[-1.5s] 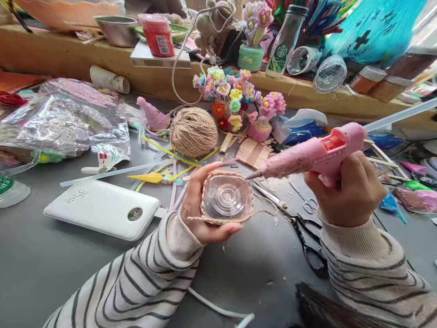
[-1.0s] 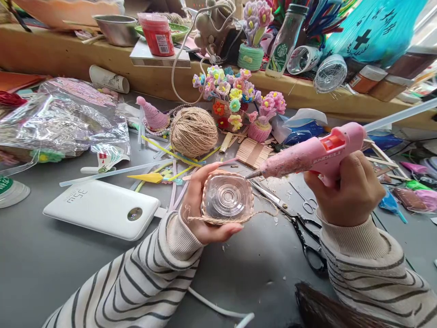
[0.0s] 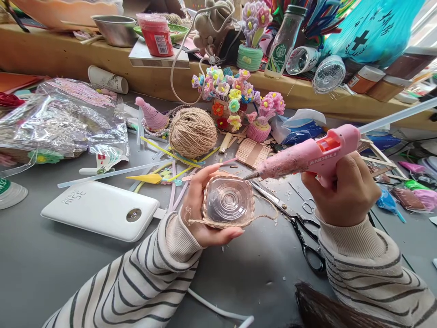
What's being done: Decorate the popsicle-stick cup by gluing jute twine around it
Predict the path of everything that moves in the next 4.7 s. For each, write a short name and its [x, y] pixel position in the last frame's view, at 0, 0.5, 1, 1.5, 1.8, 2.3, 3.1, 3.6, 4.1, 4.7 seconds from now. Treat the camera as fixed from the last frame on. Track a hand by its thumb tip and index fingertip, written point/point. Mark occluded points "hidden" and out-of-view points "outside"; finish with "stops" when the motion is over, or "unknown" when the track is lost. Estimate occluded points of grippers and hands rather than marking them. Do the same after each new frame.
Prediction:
popsicle-stick cup: [228, 200] [227, 198] [211, 190] [222, 199] [224, 204] [235, 235] [235, 239] [227, 217] [222, 213] [222, 215]
pink hot glue gun: [318, 156] [309, 147] [279, 165] [280, 171] stops
jute twine strand: [244, 222] [244, 219] [236, 202] [248, 204] [260, 208] [266, 219] [263, 229] [255, 200] [248, 186] [245, 187]
left hand: [242, 234]/[222, 167] [238, 232]/[219, 164] [223, 216]/[193, 152] [232, 216]/[209, 155] [227, 220]/[213, 160] [216, 225]/[243, 178] [215, 221]/[243, 177] [224, 202]/[225, 163] [214, 181]/[210, 153] [208, 185]/[197, 156]
right hand: [307, 165]/[317, 179] [295, 157]/[313, 169] [277, 172]/[284, 170] [305, 214]/[266, 199] [292, 203]/[288, 207] [292, 217]/[289, 220] [284, 228]/[280, 231] [268, 200]/[266, 196] [255, 183]/[255, 186] [249, 183]/[246, 190]

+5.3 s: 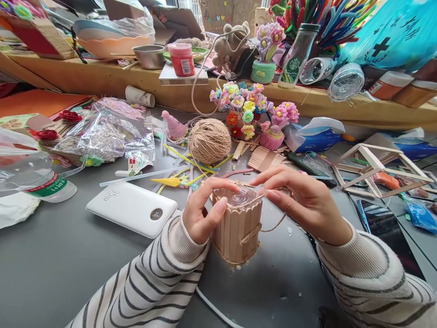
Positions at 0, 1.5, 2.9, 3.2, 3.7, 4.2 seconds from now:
jute twine strand: [259, 197] [257, 201] [257, 206] [257, 205] [256, 198] [256, 198]
left hand: [226, 197]/[239, 191] [222, 216]/[237, 209] [222, 217]/[239, 214] [220, 214]/[237, 210] [218, 206]/[234, 203] [217, 206]/[233, 204]
right hand: [264, 195]/[259, 198] [265, 200]/[261, 203] [263, 204]/[263, 207] [264, 205]/[263, 208] [265, 197]/[260, 202] [264, 198]/[258, 204]

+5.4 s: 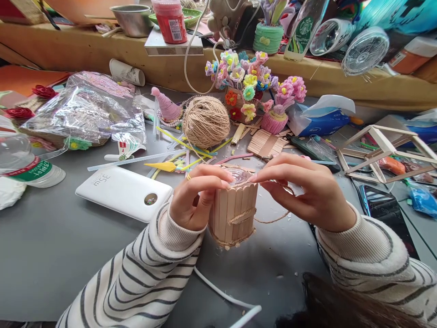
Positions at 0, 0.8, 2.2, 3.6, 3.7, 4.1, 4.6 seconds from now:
jute twine strand: [251, 183] [250, 185] [253, 183] [261, 196] [255, 190] [248, 193] [247, 195]
left hand: [213, 191]/[229, 189] [211, 190]/[229, 186] [213, 192]/[231, 188] [226, 202]/[220, 171] [227, 199]/[226, 174] [216, 205]/[235, 197] [215, 206]/[231, 196]
right hand: [266, 182]/[253, 185] [264, 183]/[250, 188] [268, 182]/[257, 187] [257, 204]/[254, 177] [258, 200]/[253, 184] [259, 194]/[254, 194] [260, 198]/[252, 198]

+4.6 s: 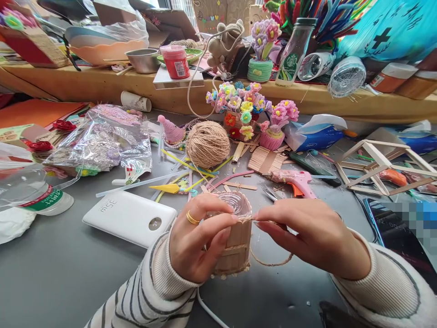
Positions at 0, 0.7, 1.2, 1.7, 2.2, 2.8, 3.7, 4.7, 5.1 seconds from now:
jute twine strand: [251, 219] [253, 219] [254, 221] [254, 219] [254, 210] [258, 213] [253, 222] [250, 224] [249, 225]
left hand: [221, 230]/[236, 221] [222, 230]/[237, 222] [221, 232]/[239, 226] [220, 230]/[241, 222] [228, 223]/[212, 176] [226, 222]/[219, 175] [247, 230]/[209, 175] [241, 220]/[225, 179] [239, 222]/[226, 181]
right hand: [264, 222]/[256, 222] [265, 221]/[257, 223] [264, 220]/[261, 225] [263, 218]/[260, 223] [263, 210]/[259, 213] [267, 214]/[264, 218] [258, 223]/[258, 227] [261, 225]/[256, 228] [260, 224]/[255, 231]

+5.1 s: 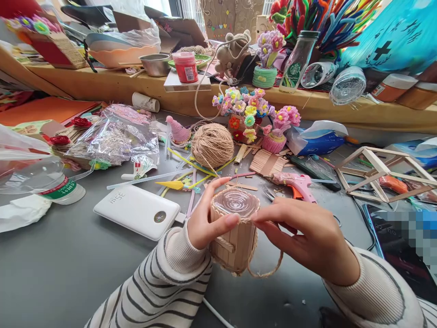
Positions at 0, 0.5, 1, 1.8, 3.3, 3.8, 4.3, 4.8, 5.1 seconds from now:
jute twine strand: [249, 220] [248, 218] [251, 210] [251, 211] [255, 210] [258, 206] [252, 201] [251, 202] [251, 204]
left hand: [240, 216]/[228, 179] [239, 214]/[221, 177] [243, 220]/[218, 177] [234, 230]/[255, 212] [234, 227]/[244, 212] [232, 228]/[244, 215] [225, 223]/[239, 209] [228, 227]/[245, 213] [226, 226]/[241, 214]
right hand: [259, 219]/[254, 225] [261, 218]/[254, 224] [261, 211]/[255, 216] [261, 213]/[254, 217] [265, 211]/[260, 214] [269, 203]/[265, 207] [265, 201]/[256, 203] [266, 205]/[255, 207] [266, 206]/[255, 208]

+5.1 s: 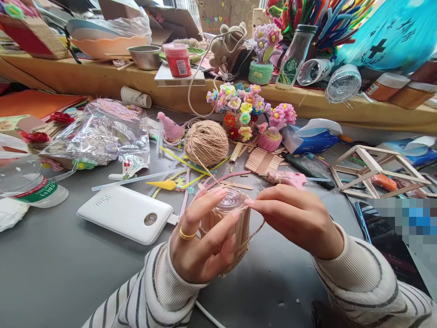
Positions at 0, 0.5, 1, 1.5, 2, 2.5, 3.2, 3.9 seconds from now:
popsicle-stick cup: [227, 227] [228, 228] [228, 229] [231, 223] [243, 225] [235, 233] [234, 237] [231, 239]
jute twine strand: [245, 206] [248, 203] [249, 202] [253, 192] [258, 195] [256, 202] [257, 210] [256, 220]
left hand: [220, 228]/[235, 216] [220, 228]/[237, 218] [227, 228]/[230, 201] [243, 237]/[215, 181] [238, 232]/[220, 188] [237, 233]/[213, 187] [235, 243]/[214, 182] [246, 255]/[213, 186]
right hand: [261, 207]/[250, 210] [261, 201]/[250, 202] [259, 200]/[250, 203] [260, 191]/[255, 194] [260, 191]/[253, 192] [258, 197]/[252, 199] [259, 203]/[255, 207] [262, 209]/[262, 222]

